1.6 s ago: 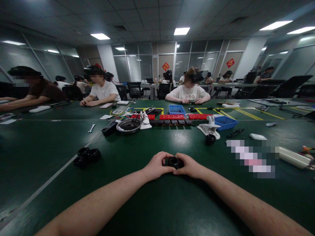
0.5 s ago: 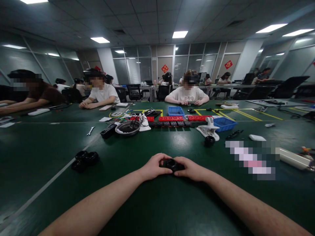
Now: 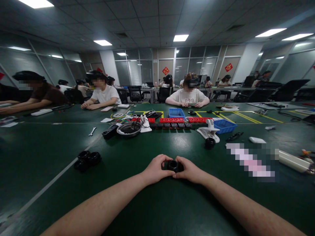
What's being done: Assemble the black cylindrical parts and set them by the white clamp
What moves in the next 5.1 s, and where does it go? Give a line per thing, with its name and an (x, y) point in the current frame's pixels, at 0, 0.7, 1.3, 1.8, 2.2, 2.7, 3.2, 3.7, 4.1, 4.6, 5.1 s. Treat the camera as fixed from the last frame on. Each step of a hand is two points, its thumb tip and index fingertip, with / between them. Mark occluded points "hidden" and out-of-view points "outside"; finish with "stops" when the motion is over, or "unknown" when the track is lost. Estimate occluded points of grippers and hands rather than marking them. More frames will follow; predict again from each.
right hand: (174, 177)/(177, 168) (173, 176)/(172, 166) (177, 176)/(174, 170) (170, 173)/(177, 168) (174, 178)/(169, 162) (175, 177)/(172, 169) (172, 176)/(176, 168) (174, 179)/(171, 167) (175, 178)/(172, 170) (172, 177)/(177, 168) (173, 179)/(169, 162)

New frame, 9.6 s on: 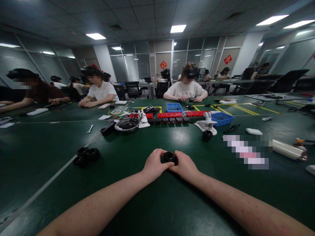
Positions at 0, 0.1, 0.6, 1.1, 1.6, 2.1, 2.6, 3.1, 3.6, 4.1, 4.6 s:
right hand: (170, 166)/(175, 162) (170, 165)/(174, 161) (173, 170)/(168, 160) (174, 169)/(171, 162) (168, 167)/(174, 160) (174, 170)/(167, 158) (175, 170)/(171, 162) (173, 170)/(174, 161) (168, 169)/(170, 157) (175, 169)/(171, 162) (174, 170)/(172, 161)

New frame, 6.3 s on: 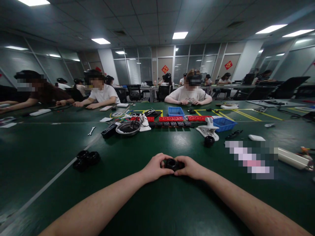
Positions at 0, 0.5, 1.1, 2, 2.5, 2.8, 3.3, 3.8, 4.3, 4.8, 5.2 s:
right hand: (176, 175)/(174, 167) (170, 176)/(172, 163) (176, 175)/(173, 170) (170, 171)/(176, 166) (175, 176)/(170, 165) (175, 174)/(171, 167) (173, 176)/(176, 166) (169, 175)/(172, 162) (175, 175)/(171, 167) (174, 175)/(173, 167) (170, 170)/(175, 166)

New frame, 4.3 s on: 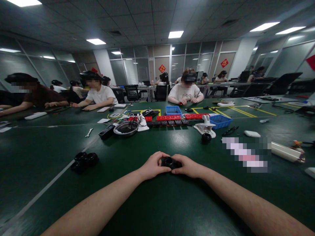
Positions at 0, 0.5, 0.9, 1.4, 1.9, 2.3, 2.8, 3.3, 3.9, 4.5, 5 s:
right hand: (173, 173)/(169, 165) (172, 173)/(171, 165) (169, 168)/(173, 164) (171, 173)/(167, 161) (173, 172)/(169, 165) (172, 173)/(174, 165) (167, 172)/(168, 160) (173, 173)/(170, 167) (173, 173)/(169, 165) (169, 172)/(174, 164) (171, 174)/(168, 164)

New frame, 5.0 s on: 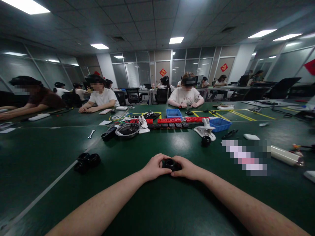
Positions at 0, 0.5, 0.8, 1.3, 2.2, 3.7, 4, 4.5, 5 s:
right hand: (172, 176)/(169, 165) (174, 174)/(171, 167) (171, 175)/(175, 167) (169, 176)/(168, 160) (173, 173)/(170, 167) (172, 175)/(171, 168) (172, 174)/(171, 167) (173, 176)/(167, 158) (168, 172)/(166, 159)

